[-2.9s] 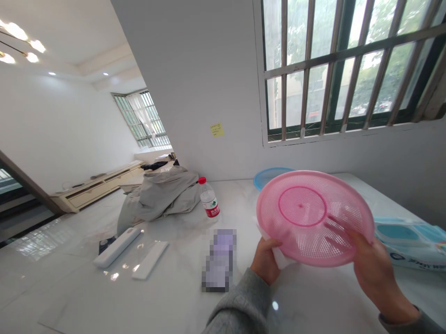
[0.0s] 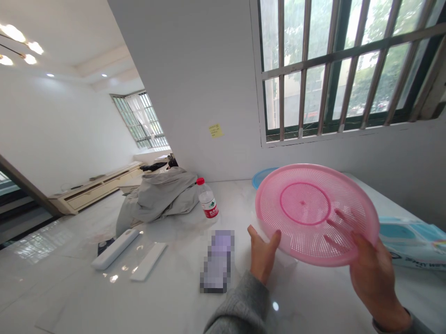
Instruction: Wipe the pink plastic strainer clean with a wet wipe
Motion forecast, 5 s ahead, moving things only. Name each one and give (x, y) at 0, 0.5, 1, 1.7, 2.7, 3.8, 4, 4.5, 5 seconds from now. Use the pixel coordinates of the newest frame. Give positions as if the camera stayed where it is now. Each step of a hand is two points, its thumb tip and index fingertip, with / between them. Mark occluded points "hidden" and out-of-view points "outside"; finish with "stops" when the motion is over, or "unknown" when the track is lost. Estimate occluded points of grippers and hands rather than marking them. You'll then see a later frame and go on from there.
pink plastic strainer: (316, 213) (317, 212) (315, 214) (323, 207) (315, 214) (311, 219) stops
white wet wipe: (281, 254) (283, 258) (281, 258) (290, 246) (288, 257) hidden hidden hidden hidden
left hand: (278, 230)/(262, 225) (272, 227)/(246, 218) (275, 227)/(271, 244) (275, 227)/(277, 229) (282, 234)/(281, 251) (286, 234)/(280, 249) (285, 233)/(279, 246) (284, 233)/(278, 247) (272, 227)/(268, 242)

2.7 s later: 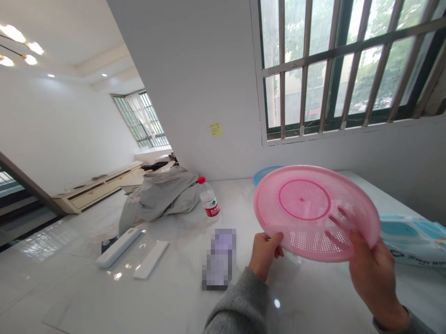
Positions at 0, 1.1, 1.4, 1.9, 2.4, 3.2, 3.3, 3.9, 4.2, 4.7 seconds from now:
pink plastic strainer: (316, 212) (313, 217) (312, 218) (313, 219) (312, 217) (310, 219) (315, 220) (310, 216) (314, 218) (312, 212)
white wet wipe: (289, 255) hidden hidden hidden hidden hidden hidden hidden (262, 233) (264, 234)
left hand: (283, 233)/(282, 250) (287, 233)/(281, 248) (287, 232)/(281, 245) (285, 231)/(280, 245) (273, 226)/(270, 241) (271, 224)/(271, 238) (270, 224)/(270, 240) (275, 226)/(275, 246) (274, 225)/(276, 249) (275, 224)/(277, 249)

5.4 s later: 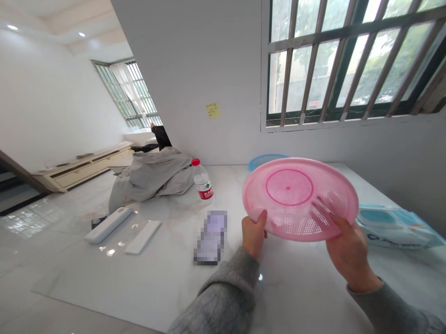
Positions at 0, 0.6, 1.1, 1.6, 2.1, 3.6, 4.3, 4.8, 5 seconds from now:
right hand: (329, 210)/(329, 198) (328, 209)/(328, 197) (331, 202)/(328, 198) (316, 209)/(312, 201) (329, 205)/(326, 200) (328, 207)/(326, 200) (328, 206)/(326, 200) (320, 209)/(317, 202) (326, 205)/(326, 199)

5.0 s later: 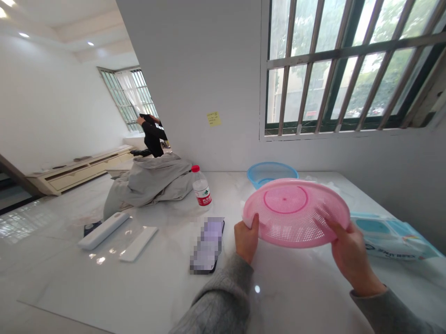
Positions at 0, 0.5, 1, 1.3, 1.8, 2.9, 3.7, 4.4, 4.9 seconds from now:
white wet wipe: (249, 220) (250, 220) (251, 221) (248, 219) (251, 222) (251, 221) (251, 220) (248, 215) (246, 210)
left hand: (258, 215)/(260, 234) (258, 215)/(260, 232) (258, 215)/(260, 230) (256, 214)/(259, 228) (261, 216)/(263, 229) (260, 216)/(263, 225) (259, 218)/(264, 233) (255, 214)/(256, 219) (253, 211)/(249, 210)
right hand: (322, 214)/(323, 208) (325, 214)/(321, 208) (331, 209)/(326, 208) (322, 213)/(320, 208) (329, 212)/(328, 209) (327, 212)/(327, 207) (326, 214)/(325, 208) (319, 218)/(319, 212) (316, 219)/(317, 213)

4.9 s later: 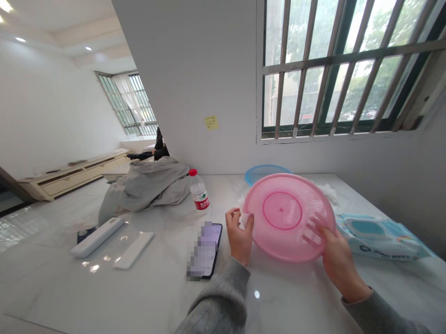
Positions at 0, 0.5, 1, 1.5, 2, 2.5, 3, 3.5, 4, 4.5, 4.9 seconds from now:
white wet wipe: (244, 213) (247, 202) (253, 209) (252, 223) (255, 227) stops
left hand: (251, 214)/(247, 213) (250, 216)/(252, 205) (251, 216)/(242, 199) (257, 219)/(256, 215) (263, 230)/(263, 217) (260, 233)/(260, 216) (266, 236)/(265, 215) stops
right hand: (313, 221)/(314, 215) (316, 220)/(317, 214) (316, 219)/(317, 214) (314, 219)/(317, 208) (322, 220)/(325, 208) (312, 223)/(319, 208) (317, 224)/(322, 212) (311, 221)/(313, 212) (317, 217)/(314, 212) (317, 216)/(319, 208) (324, 216)/(322, 208)

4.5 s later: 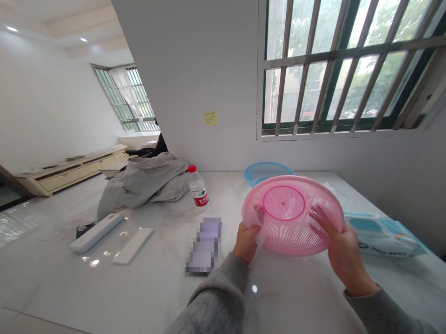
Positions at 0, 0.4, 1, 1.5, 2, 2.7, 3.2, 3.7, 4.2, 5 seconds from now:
right hand: (316, 214)/(317, 206) (322, 214)/(320, 206) (323, 212)/(320, 207) (315, 217)/(310, 210) (325, 213)/(323, 208) (324, 214)/(323, 209) (324, 213)/(322, 208) (323, 213)/(322, 207) (320, 216)/(318, 209) (320, 214)/(317, 209)

